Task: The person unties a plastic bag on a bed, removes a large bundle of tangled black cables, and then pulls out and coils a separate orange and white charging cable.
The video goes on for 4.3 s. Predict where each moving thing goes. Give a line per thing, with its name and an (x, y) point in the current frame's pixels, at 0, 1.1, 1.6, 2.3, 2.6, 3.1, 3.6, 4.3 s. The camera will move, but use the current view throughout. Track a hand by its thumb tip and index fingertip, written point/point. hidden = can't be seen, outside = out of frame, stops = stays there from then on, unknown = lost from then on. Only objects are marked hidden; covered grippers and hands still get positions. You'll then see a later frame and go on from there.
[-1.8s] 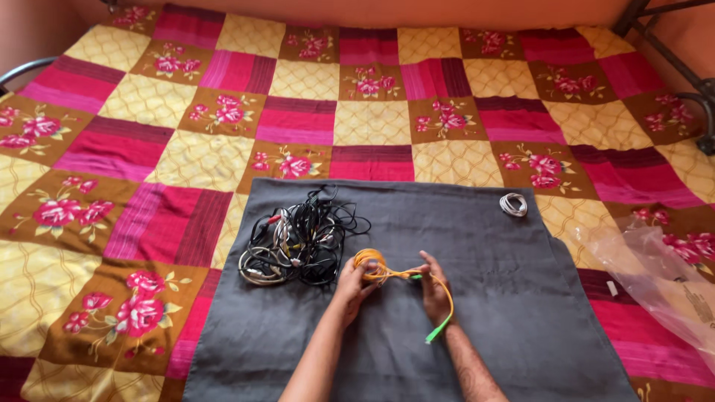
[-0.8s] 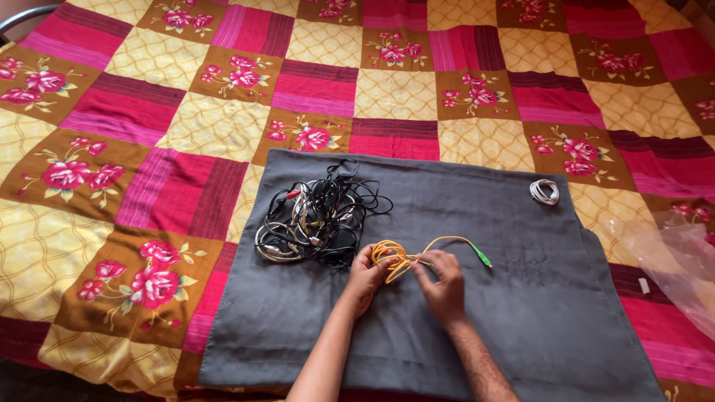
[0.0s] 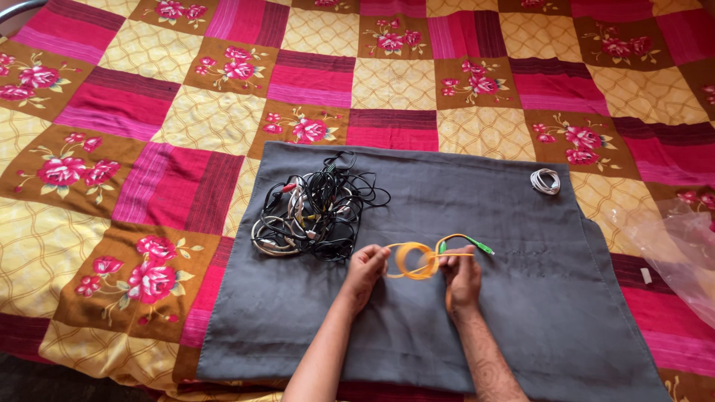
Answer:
orange cable with green connectors: (417, 260) (408, 269) (413, 256) (408, 239) (401, 232) (414, 241) (422, 254) (424, 249)
left hand: (386, 249)/(384, 258) (394, 260)/(394, 250) (403, 250)/(399, 239) (387, 235)/(381, 238) (378, 233)/(376, 228) (399, 255)/(403, 240) (409, 269)/(423, 256) (414, 261)/(415, 253)
right hand: (474, 250)/(453, 261) (437, 260)/(442, 248) (418, 253)/(420, 244) (492, 234)/(466, 234) (496, 241)/(495, 232) (446, 240)/(480, 224) (433, 244)/(438, 228) (494, 231)/(500, 229)

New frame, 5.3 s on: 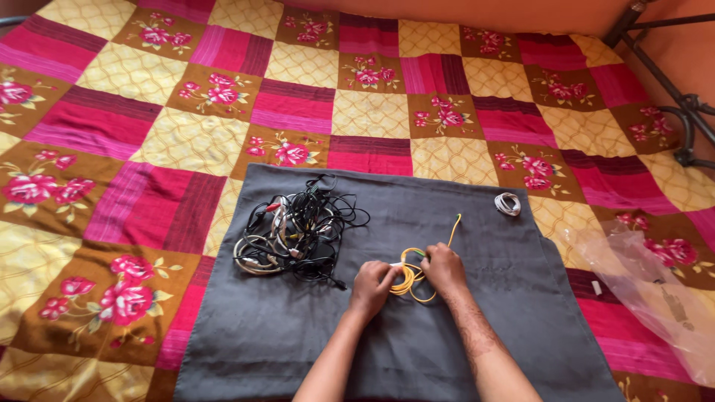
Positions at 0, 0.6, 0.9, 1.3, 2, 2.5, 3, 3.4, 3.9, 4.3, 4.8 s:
orange cable with green connectors: (406, 278) (395, 285) (386, 287) (389, 291) (387, 290) (390, 286) (405, 270) (411, 269) (433, 263) (404, 273) (417, 260)
left hand: (401, 270)/(393, 272) (385, 252)/(393, 255) (372, 258)/(381, 255) (369, 260)/(374, 266) (371, 263)/(380, 253) (378, 264)/(371, 255) (387, 270)/(380, 248) (381, 274)/(382, 252) (380, 266)/(388, 272) (380, 261)/(386, 266) (348, 232)/(371, 225)
right hand: (423, 257)/(427, 254) (415, 259)/(417, 253) (396, 265)/(397, 259) (390, 266)/(396, 257) (396, 270)/(394, 264) (394, 277)/(394, 269) (425, 256)/(412, 254) (439, 254)/(418, 255) (466, 256)/(434, 250) (401, 272)/(400, 270) (432, 253)/(424, 256)

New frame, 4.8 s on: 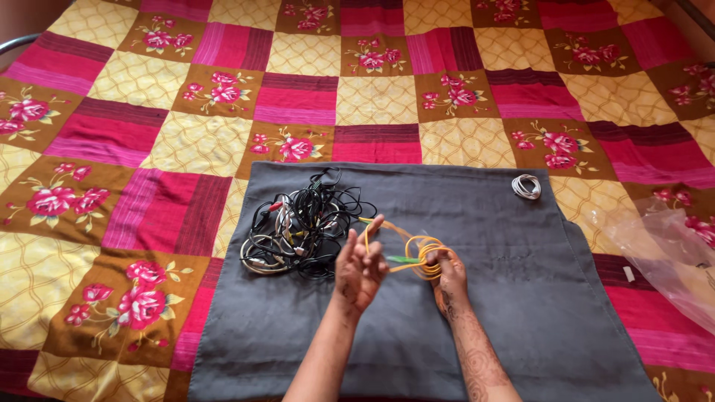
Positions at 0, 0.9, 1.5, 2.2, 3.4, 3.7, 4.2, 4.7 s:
orange cable with green connectors: (426, 257) (443, 259) (435, 252) (463, 245) (450, 238) (433, 243) (457, 250) (439, 266)
left hand: (351, 232)/(374, 224) (391, 297)/(383, 286) (422, 241)/(413, 243) (279, 203)/(292, 218) (436, 238)/(436, 240) (338, 192)/(347, 197) (349, 202)/(360, 206) (417, 242)/(416, 245)
right hand: (443, 248)/(436, 252) (465, 247)/(460, 244) (451, 246)/(448, 244) (505, 238)/(510, 228) (456, 238)/(455, 218) (531, 227)/(525, 222) (543, 236)/(572, 215) (470, 237)/(459, 239)

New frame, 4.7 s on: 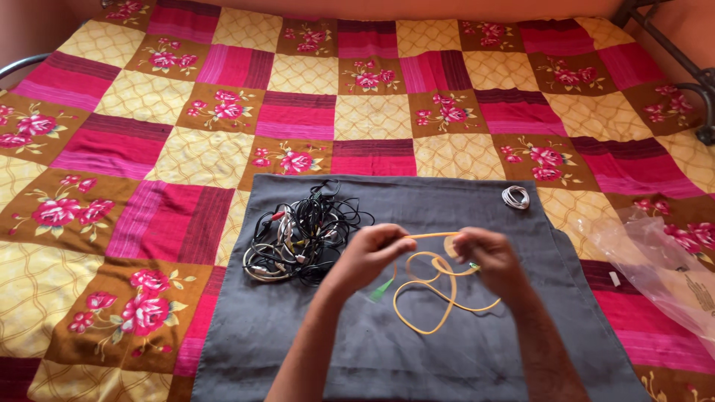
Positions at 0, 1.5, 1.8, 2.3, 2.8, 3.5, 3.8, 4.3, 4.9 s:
orange cable with green connectors: (433, 268) (458, 270) (448, 273) (434, 276) (433, 272) (466, 290) (472, 294) (439, 296) (445, 300)
left hand: (412, 245)/(412, 248) (405, 251)/(414, 259) (403, 247)/(411, 256) (394, 239)/(403, 251) (396, 256)/(408, 245) (414, 246)/(408, 237) (408, 239)/(405, 235) (422, 258)/(432, 240) (428, 267)/(437, 254)
right hand: (462, 241)/(452, 244) (434, 247)/(442, 232) (434, 245)/(439, 242) (427, 253)/(431, 252) (430, 248)/(428, 225) (406, 267)/(406, 270) (408, 268)/(401, 267) (430, 252)/(425, 253) (426, 258)/(427, 259)

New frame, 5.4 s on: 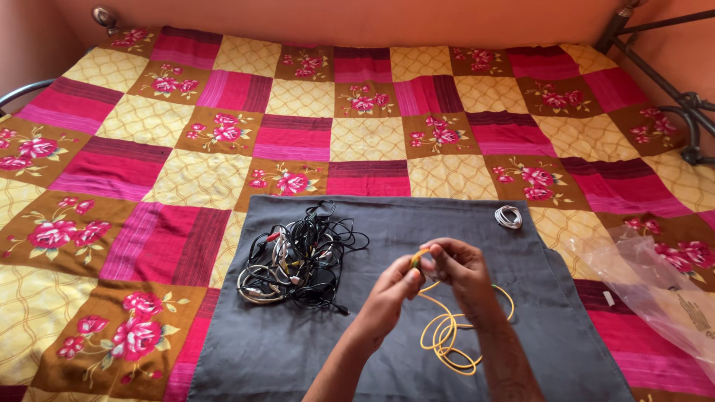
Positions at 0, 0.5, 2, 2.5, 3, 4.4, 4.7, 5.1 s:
orange cable with green connectors: (438, 313) (449, 287) (409, 257) (406, 250) (436, 278) (400, 253) (432, 276) (422, 256)
left hand: (419, 273)/(432, 267) (399, 245)/(405, 234) (424, 272)/(422, 254) (413, 269)/(420, 259) (439, 281)/(447, 285) (420, 269)/(414, 269) (434, 288)/(424, 295) (408, 257)/(425, 269)
right hand: (434, 249)/(425, 249) (398, 271)/(393, 273) (425, 272)/(417, 268) (420, 290)/(413, 280) (443, 278)/(443, 275) (430, 272)/(427, 281) (447, 262)/(449, 271) (444, 256)/(439, 269)

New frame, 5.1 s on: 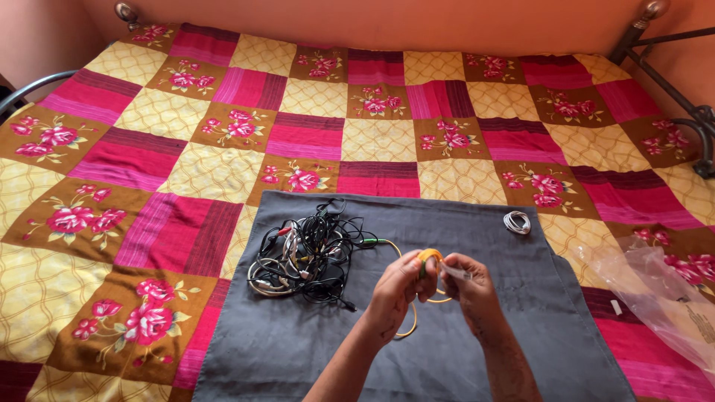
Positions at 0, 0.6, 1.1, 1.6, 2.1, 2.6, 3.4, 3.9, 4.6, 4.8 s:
orange cable with green connectors: (429, 259) (388, 233) (399, 239) (440, 262) (419, 244) (412, 238) (441, 271) (398, 234) (449, 284) (445, 275)
left hand: (416, 260)/(433, 272) (392, 234)/(399, 228) (416, 253)/(415, 251) (441, 271)/(447, 281) (424, 257)/(434, 252) (421, 253)/(424, 251) (438, 282)/(449, 290) (409, 239)/(416, 238) (446, 292)/(447, 306) (438, 283)/(450, 294)
right hand: (450, 261)/(445, 274) (415, 281)/(417, 302) (441, 283)/(439, 292) (459, 255)/(452, 257) (434, 261)/(422, 255) (421, 286)/(413, 282) (459, 264)/(449, 265) (418, 285)/(409, 288) (466, 260)/(465, 264) (467, 258)/(459, 264)

